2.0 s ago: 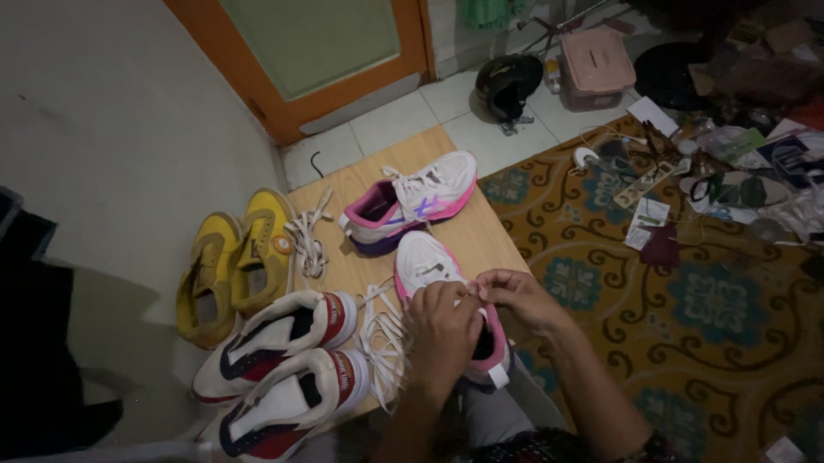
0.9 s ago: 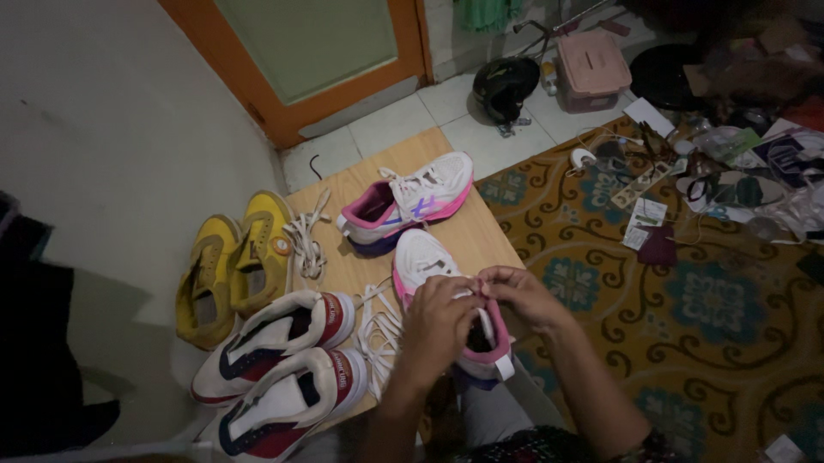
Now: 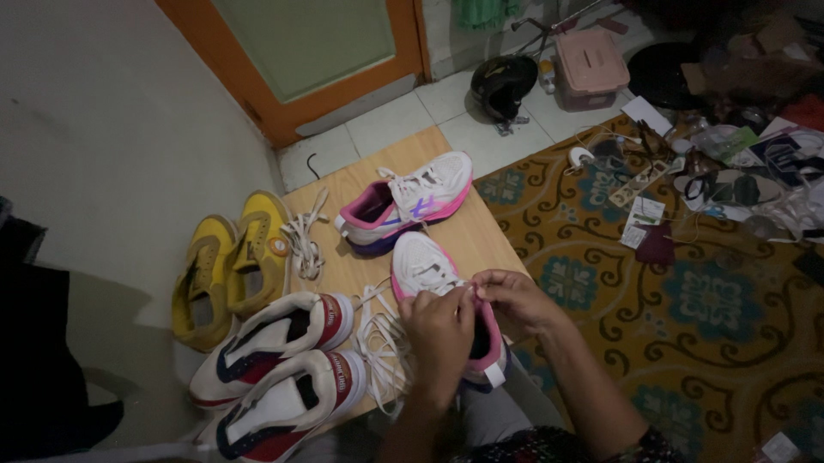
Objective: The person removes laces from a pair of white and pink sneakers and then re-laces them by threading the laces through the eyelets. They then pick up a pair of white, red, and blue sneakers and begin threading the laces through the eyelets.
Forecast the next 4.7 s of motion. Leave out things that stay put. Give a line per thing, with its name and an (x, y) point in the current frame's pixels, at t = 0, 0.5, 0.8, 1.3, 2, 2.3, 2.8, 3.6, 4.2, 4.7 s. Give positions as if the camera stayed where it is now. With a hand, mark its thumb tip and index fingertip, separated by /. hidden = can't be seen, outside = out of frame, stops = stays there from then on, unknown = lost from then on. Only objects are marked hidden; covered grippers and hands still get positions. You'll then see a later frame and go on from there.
left hand: (469, 294)/(466, 284) (471, 290)/(466, 284) (470, 290)/(466, 288) (470, 291)/(466, 285) (470, 293)/(466, 289) (468, 290)/(462, 292) (464, 292)/(460, 293) (454, 296)/(451, 293) (455, 300)/(451, 296) (446, 301)/(449, 296)
right hand: (479, 290)/(475, 286) (479, 290)/(474, 286) (480, 290)/(474, 285) (479, 290)/(474, 286) (479, 290)/(473, 285) (484, 279)/(470, 279) (471, 293)/(464, 288) (465, 303)/(463, 294) stops

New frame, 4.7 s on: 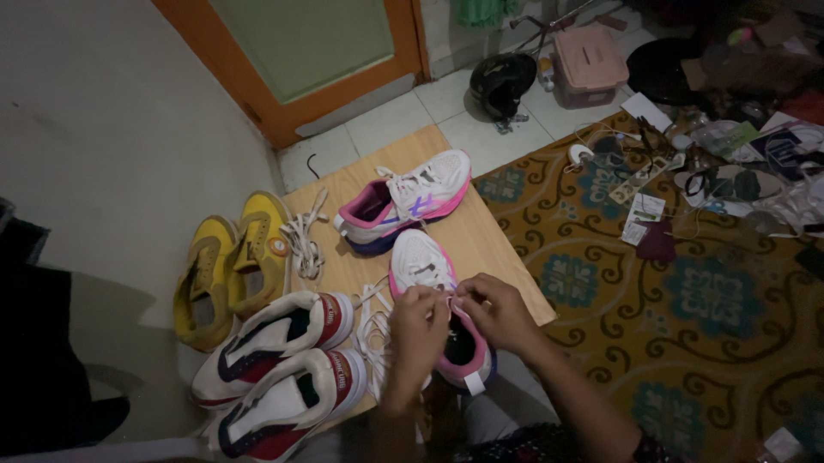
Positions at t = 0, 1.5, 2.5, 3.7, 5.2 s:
white shoelace: (445, 295) (449, 301) (446, 300) (450, 302) (427, 304)
left hand: (446, 298)/(448, 293) (442, 295)/(446, 290) (438, 298)/(439, 292) (448, 304)/(443, 298) (406, 318)/(412, 313)
right hand: (459, 300)/(460, 294) (465, 295)/(457, 295) (460, 305)/(455, 297) (462, 304)/(454, 294) (471, 317)/(449, 323)

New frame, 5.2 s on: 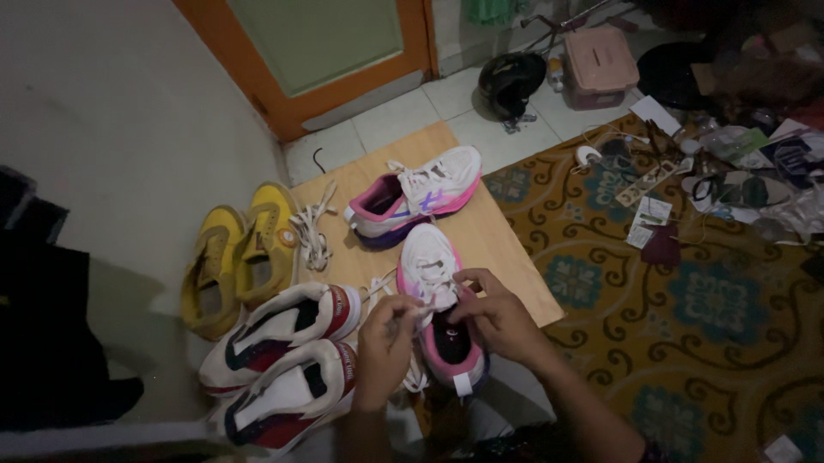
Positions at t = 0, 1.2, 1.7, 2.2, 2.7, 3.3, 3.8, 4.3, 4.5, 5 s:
white shoelace: (434, 298) (452, 292) (457, 289) (454, 288) (461, 291) (471, 281) (456, 288) (457, 281) (453, 288) (465, 274)
left hand: (413, 312)/(418, 307) (458, 299)/(453, 296) (462, 299)/(459, 297) (454, 292)/(452, 289) (458, 296)/(457, 288) (457, 301)/(455, 289) (455, 305)/(452, 276) (456, 305)/(451, 274) stops
right hand: (477, 313)/(454, 318) (474, 296)/(473, 277) (469, 298)/(474, 277) (475, 293)/(474, 278) (469, 291)/(465, 289) (494, 265)/(489, 266) (466, 295)/(460, 288) (475, 303)/(462, 277) (464, 293)/(462, 288) (472, 296)/(465, 277)

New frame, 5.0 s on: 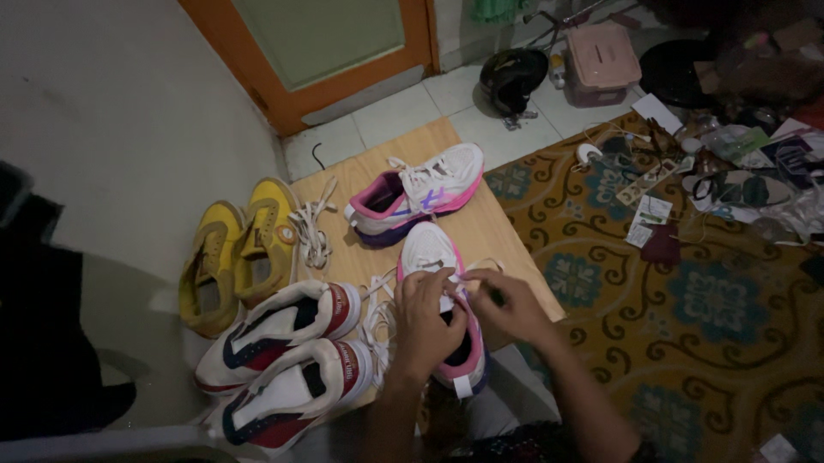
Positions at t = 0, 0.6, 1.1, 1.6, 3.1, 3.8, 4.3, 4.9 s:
white shoelace: (467, 274) (485, 263) (466, 275) (465, 277) (425, 257) (438, 272) (433, 284) (442, 294)
left hand: (457, 305)/(451, 270) (458, 306)/(450, 269) (425, 314)/(424, 309) (433, 314)/(418, 291) (425, 264)/(426, 254) (415, 281)/(425, 284) (383, 296)/(371, 307) (430, 309)/(421, 284)
right hand: (474, 296)/(467, 277) (487, 278)/(490, 281) (466, 283)/(462, 288) (463, 306)/(463, 284) (432, 277)/(435, 281) (459, 271)/(450, 274) (495, 267)/(485, 260) (467, 306)/(455, 288)

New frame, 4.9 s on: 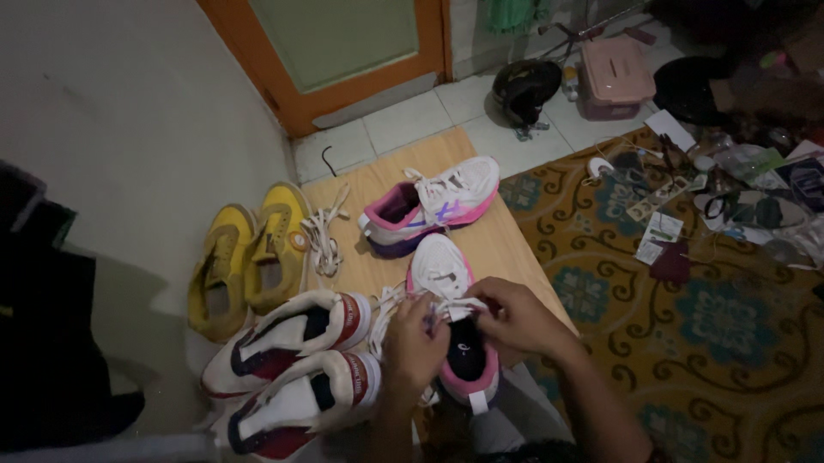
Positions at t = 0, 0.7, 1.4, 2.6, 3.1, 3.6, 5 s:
white and pink sneaker: (452, 318) (452, 313) (454, 318) (454, 318) (454, 318) (454, 318) (471, 307)
white shoelace: (453, 306) (457, 307) (460, 300) (450, 289) (451, 296) (453, 288) (480, 277)
left hand: (440, 321)/(432, 294) (437, 290)/(447, 295) (422, 295)/(432, 297) (441, 290)/(441, 282) (445, 299)/(453, 296) (442, 295)/(450, 287) (415, 316)/(421, 306)
right hand: (478, 319)/(466, 300) (480, 318)/(465, 302) (507, 273)/(504, 293) (454, 301)/(455, 269) (468, 295)/(461, 294) (466, 299)/(466, 301) (505, 311)/(498, 277)

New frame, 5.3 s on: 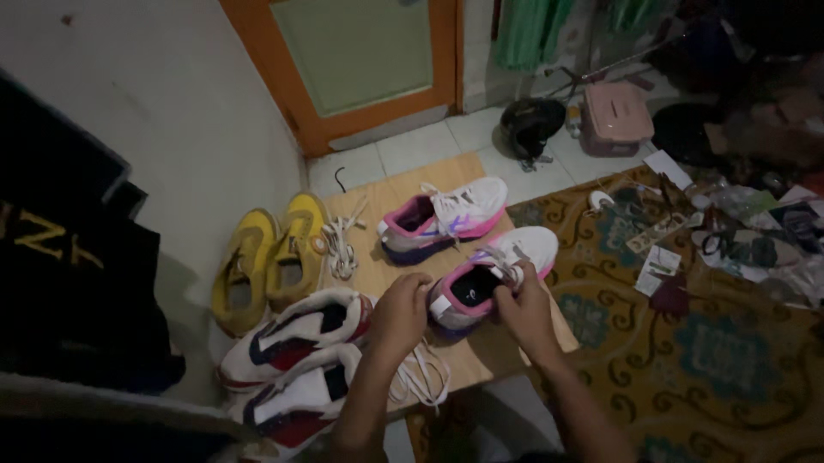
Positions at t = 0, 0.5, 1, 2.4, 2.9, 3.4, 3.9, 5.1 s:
white and pink sneaker: (492, 279) (491, 229) (445, 148) (428, 176) stops
white and pink sneaker: (443, 220) (442, 208) (460, 210) stops
white shoelace: (503, 261) (508, 211) (457, 136) (437, 167) stops
bunch of white shoelaces: (420, 372) (420, 372) (420, 372) (420, 372) (420, 372) (406, 342) (448, 311) (470, 305)
white, red and blue sneaker: (297, 333) (297, 333) (297, 333) (297, 333) (297, 333) (315, 330) (299, 340) (357, 329)
white, red and blue sneaker: (303, 395) (303, 395) (303, 395) (303, 395) (303, 395) (313, 400) (311, 400) (355, 390)
left hand: (422, 287)/(425, 278) (415, 225)/(411, 219) (415, 228)/(414, 227) (391, 315)/(376, 290) (388, 344)/(363, 315) (382, 350)/(357, 312) (362, 346)/(344, 320) (436, 384)/(418, 377)
right hand: (502, 286)/(508, 267) (513, 238)/(508, 221) (449, 156)/(456, 149) (451, 323)/(458, 295) (427, 372)/(417, 355) (412, 369)/(402, 348) (465, 317)/(454, 308) (431, 346)/(408, 322)

